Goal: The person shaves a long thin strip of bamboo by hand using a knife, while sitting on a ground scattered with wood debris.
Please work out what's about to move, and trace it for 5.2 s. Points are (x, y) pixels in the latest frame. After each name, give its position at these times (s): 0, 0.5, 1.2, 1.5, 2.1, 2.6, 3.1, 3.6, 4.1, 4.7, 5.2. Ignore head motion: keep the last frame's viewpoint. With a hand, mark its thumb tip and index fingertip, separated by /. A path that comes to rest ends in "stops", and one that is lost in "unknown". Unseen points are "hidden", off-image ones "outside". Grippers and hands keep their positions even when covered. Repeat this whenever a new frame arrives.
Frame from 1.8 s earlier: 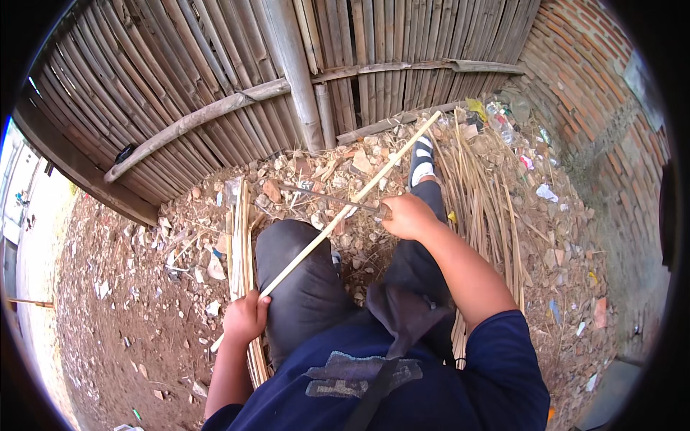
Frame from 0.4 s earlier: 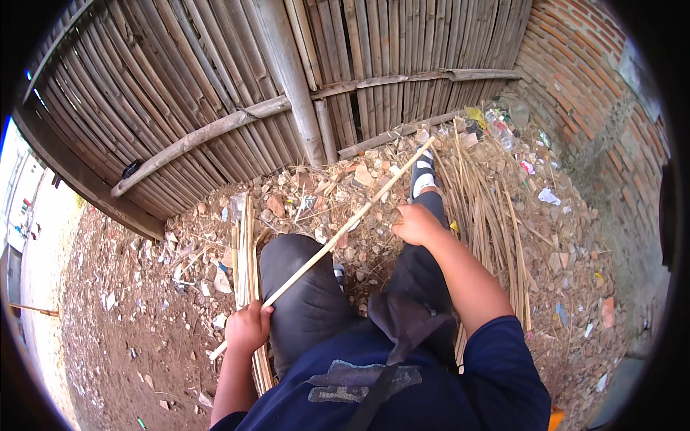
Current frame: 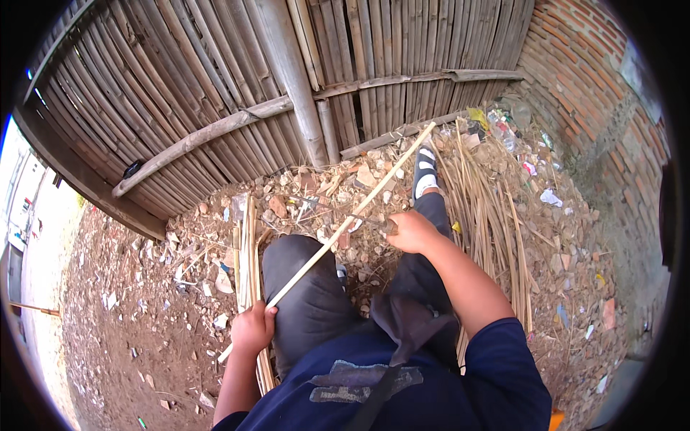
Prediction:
long thin bamboo strip: (330, 242) (335, 231) (342, 220) (329, 215) (327, 195) (339, 193) (337, 215) (337, 216) (336, 216) (350, 228) (326, 240)
long knife with wooden handle: (349, 214) (347, 218) (344, 220) (331, 208) (330, 200) (352, 200) (330, 199) (341, 187) (322, 201) (323, 213) (318, 202)
left hand: (273, 309)/(262, 315) (273, 308)/(263, 314) (270, 310)/(263, 317) (273, 312)/(267, 316) (269, 298)/(266, 306) (266, 296)/(264, 301) (269, 307)/(263, 316) (265, 317)/(259, 328) (268, 319)/(261, 330) (268, 313)/(262, 318) (270, 307)/(262, 315)
right hand: (388, 239)/(391, 229) (387, 243)/(390, 233) (393, 240)/(397, 229) (385, 234)/(387, 218) (383, 224)/(388, 206) (390, 245)/(403, 227) (379, 221)/(377, 203) (384, 214)/(384, 202) (373, 224)/(371, 210) (377, 230)/(378, 217) (369, 222)/(368, 208)

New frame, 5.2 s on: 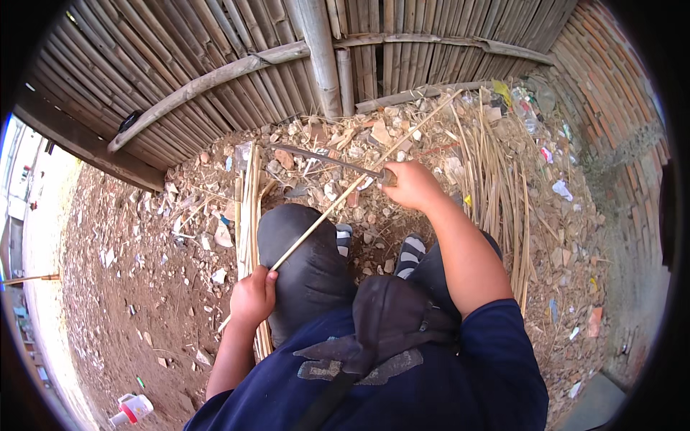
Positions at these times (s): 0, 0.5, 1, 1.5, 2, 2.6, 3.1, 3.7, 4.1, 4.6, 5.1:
long thin bamboo strip: (336, 203) (348, 180) (346, 177) (339, 171) (348, 182) (342, 188) (349, 180) (349, 187) (347, 193) (350, 184) (351, 185)
long knife with wooden handle: (331, 161) (329, 167) (319, 189) (330, 161) (339, 165) (325, 181) (317, 195) (337, 176) (328, 187) (324, 184) (320, 190)
left hand: (273, 273)/(264, 280) (269, 277)/(262, 288) (269, 281)/(261, 292) (267, 275)/(261, 287) (268, 288)/(260, 301) (264, 284)/(257, 296) (266, 282)/(258, 294) stops
right hand: (385, 188)/(385, 172) (384, 195)/(383, 183) (380, 198)/(376, 187) (385, 190)/(382, 179) (392, 195)/(388, 185) (386, 199)/(384, 187) (383, 207)/(378, 195) stops

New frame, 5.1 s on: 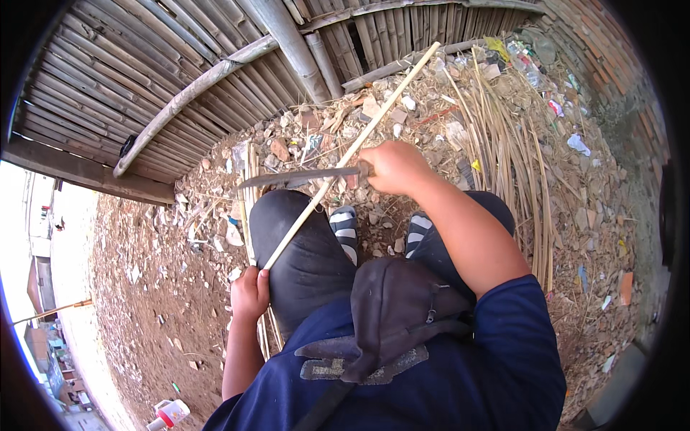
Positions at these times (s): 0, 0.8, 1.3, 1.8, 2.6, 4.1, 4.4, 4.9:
long knife with wooden handle: (306, 175) (332, 117) (323, 130) (332, 128) (300, 175) (309, 168) (312, 165) (318, 164)
right hand: (375, 177)/(373, 168) (382, 153)/(384, 143) (376, 160)/(378, 149) (381, 159)/(380, 148) (371, 175)/(370, 168) (372, 179)/(372, 167) (376, 175)/(374, 165) (378, 176)/(378, 164)

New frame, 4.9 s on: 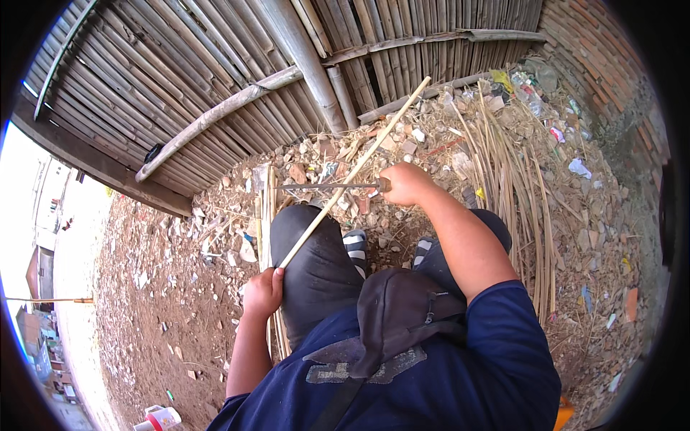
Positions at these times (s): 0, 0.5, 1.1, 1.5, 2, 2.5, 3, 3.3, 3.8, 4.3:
long knife with wooden handle: (333, 185) (342, 184) (334, 180) (334, 177) (331, 175) (328, 185) (330, 163) (311, 203) (318, 213) (319, 204)
right hand: (387, 198)/(387, 188) (394, 193)/(395, 183) (386, 193)/(383, 187) (385, 191)/(385, 184) (385, 192)/(382, 181) (382, 198)/(379, 189) (383, 188)/(384, 179) (377, 197)/(374, 191) (378, 198)/(374, 194) (380, 199)/(379, 191)

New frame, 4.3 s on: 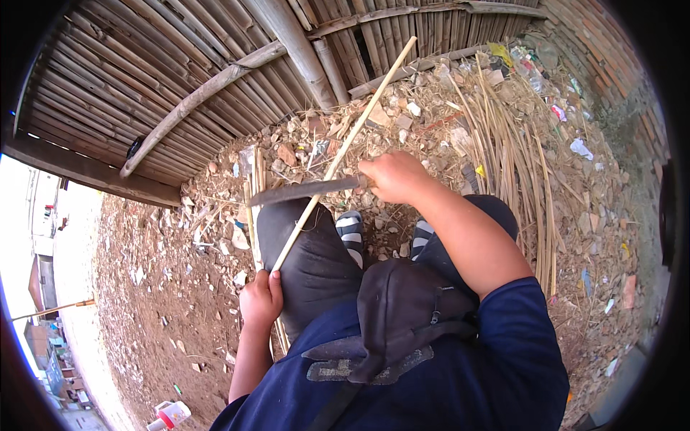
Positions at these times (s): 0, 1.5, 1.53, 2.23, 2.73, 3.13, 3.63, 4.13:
long knife with wooden handle: (310, 189) (319, 150) (314, 153) (305, 196) (309, 179) (351, 114) (359, 114) (343, 131)
left hand: (274, 273)/(268, 286) (272, 267)/(253, 246) stops
right hand: (378, 182)/(376, 173) (379, 176)/(377, 167) (378, 178)/(376, 169) (371, 189)/(369, 184) (373, 188)/(372, 180) (395, 151)/(397, 143) (395, 148)/(396, 139) (387, 159)/(389, 153)

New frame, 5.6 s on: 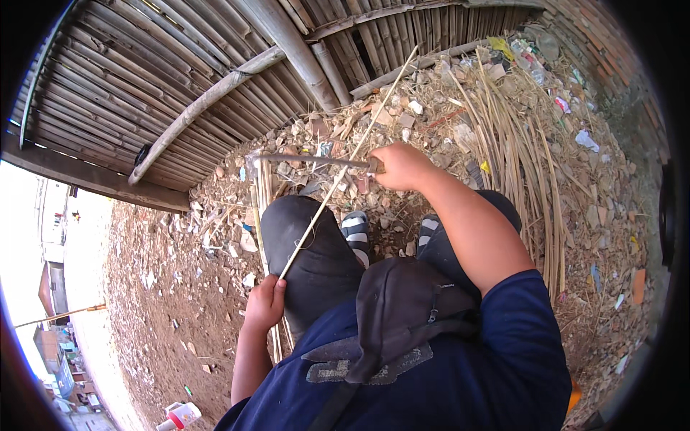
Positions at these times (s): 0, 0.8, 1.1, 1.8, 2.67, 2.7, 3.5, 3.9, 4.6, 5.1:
long knife with wooden handle: (318, 159) (306, 189) (309, 178) (326, 160) (344, 143) (345, 134) (325, 150) (344, 133) (332, 145) (331, 151)
right hand: (381, 177)/(378, 169) (373, 191)/(373, 184) (371, 191)/(370, 187) (377, 181)/(378, 173) (382, 172)/(384, 165) (385, 166)/(388, 158) (378, 177)/(379, 168) (383, 164)/(384, 153) (381, 172)/(379, 161) (380, 173)/(381, 161)

